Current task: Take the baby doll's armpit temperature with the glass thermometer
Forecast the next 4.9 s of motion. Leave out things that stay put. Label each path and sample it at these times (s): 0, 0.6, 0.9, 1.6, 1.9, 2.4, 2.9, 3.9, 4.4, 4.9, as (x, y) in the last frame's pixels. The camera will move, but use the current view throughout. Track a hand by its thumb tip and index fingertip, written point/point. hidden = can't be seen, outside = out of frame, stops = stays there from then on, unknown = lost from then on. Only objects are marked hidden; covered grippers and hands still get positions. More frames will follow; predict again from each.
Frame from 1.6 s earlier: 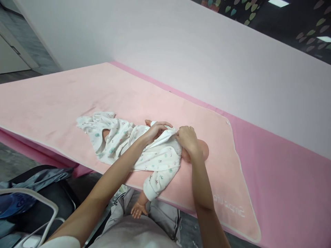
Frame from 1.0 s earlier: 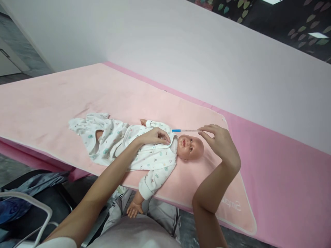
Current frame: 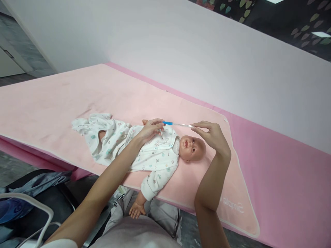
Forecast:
glass thermometer with blue end: (177, 125) (176, 125) (175, 126) (174, 126) (174, 125) (172, 125) (192, 149) hidden hidden hidden
left hand: (165, 125)/(164, 123) (163, 123)/(161, 126) (162, 123)/(160, 126) (161, 122)/(160, 126) (161, 122)/(160, 127) (160, 120)/(158, 128) (174, 140)/(172, 143) (173, 144)/(173, 144) (171, 143)/(173, 143) (167, 155)/(172, 147)
right hand: (193, 127)/(189, 127) (193, 128)/(189, 132) (193, 128)/(190, 133) (191, 123)/(190, 134) (191, 122)/(190, 133) (189, 121)/(189, 133) (211, 147)/(210, 159) (172, 153)/(172, 155) (172, 152)/(168, 150) (172, 151)/(171, 148)

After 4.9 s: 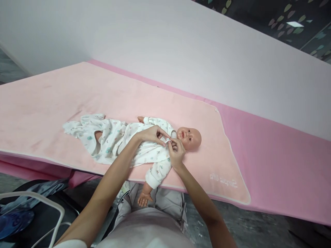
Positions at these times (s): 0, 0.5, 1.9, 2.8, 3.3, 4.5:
left hand: (166, 146)/(170, 139) (165, 140)/(171, 139) (154, 146)/(156, 143) (155, 149)/(155, 145) (151, 153)/(153, 145) (139, 151)/(142, 148)
right hand: (170, 142)/(169, 140) (171, 142)/(170, 140) (157, 144)/(153, 140) (159, 144)/(156, 142) (158, 146)/(155, 142) (147, 146)/(148, 144)

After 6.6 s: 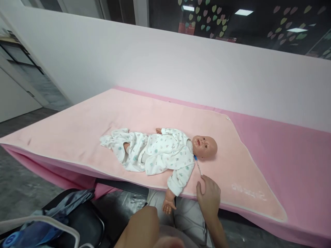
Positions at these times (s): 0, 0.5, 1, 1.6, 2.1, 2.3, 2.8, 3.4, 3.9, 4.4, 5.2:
glass thermometer with blue end: (199, 167) (208, 166) (210, 164) (207, 158) (259, 174) (233, 165) (215, 164) (203, 163) stops
right hand: (201, 182)/(202, 177) (217, 174)/(216, 171) (212, 164)/(209, 163) (224, 148)/(215, 158) (245, 155)/(228, 173) (252, 156)/(243, 176) (208, 160)/(200, 156) (203, 164)/(201, 162) (198, 170)/(199, 163) (198, 171)/(198, 161) (198, 171)/(197, 161)

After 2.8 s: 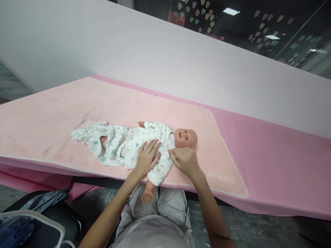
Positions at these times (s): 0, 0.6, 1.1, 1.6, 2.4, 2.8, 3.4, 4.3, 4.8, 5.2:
glass thermometer with blue end: (190, 154) (182, 155) stops
left hand: (159, 154)/(162, 144) (164, 142)/(164, 137) (165, 142)/(166, 142) (164, 144)/(167, 145) (165, 144)/(167, 141) (165, 144)/(166, 142) (164, 146)/(164, 146) (154, 143)/(154, 143) (155, 147)/(156, 143) (154, 146)/(153, 144)
right hand: (182, 150)/(176, 147) (181, 155)/(180, 154) (178, 161)/(179, 155) stops

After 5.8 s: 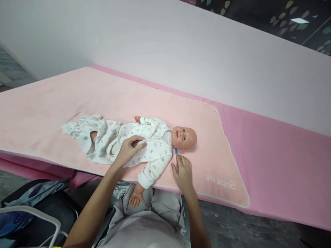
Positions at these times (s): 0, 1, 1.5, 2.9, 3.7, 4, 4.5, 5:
left hand: (146, 143)/(145, 141) (146, 142)/(146, 141) (146, 142)/(146, 142) (132, 149)/(134, 147) (135, 148)/(135, 144) (132, 149)/(135, 143) (129, 147)/(132, 144) (159, 141)/(162, 134)
right hand: (173, 164)/(176, 154) (174, 164)/(175, 153) (174, 164)/(176, 154) (174, 164)/(176, 154) (174, 164)/(176, 154) (174, 164)/(176, 154) (174, 164)/(175, 154) (183, 168)/(181, 166)

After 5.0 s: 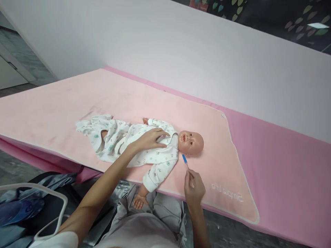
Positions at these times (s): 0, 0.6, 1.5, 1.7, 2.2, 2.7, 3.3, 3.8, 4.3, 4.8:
left hand: (166, 145)/(169, 138) (158, 130)/(160, 125) (165, 127)/(165, 130) (163, 118)/(163, 118) (164, 121)/(159, 126) (164, 122)/(158, 127) (163, 122)/(158, 127) (163, 122)/(158, 127) (169, 144)/(172, 137) (163, 126)/(164, 124)
right hand: (189, 174)/(187, 171) (167, 129)/(166, 130) (171, 129)/(167, 130) (171, 129)/(167, 130) (181, 130)/(178, 130) (182, 128)/(181, 132) (181, 127)/(180, 130) (181, 129)/(182, 133) unknown

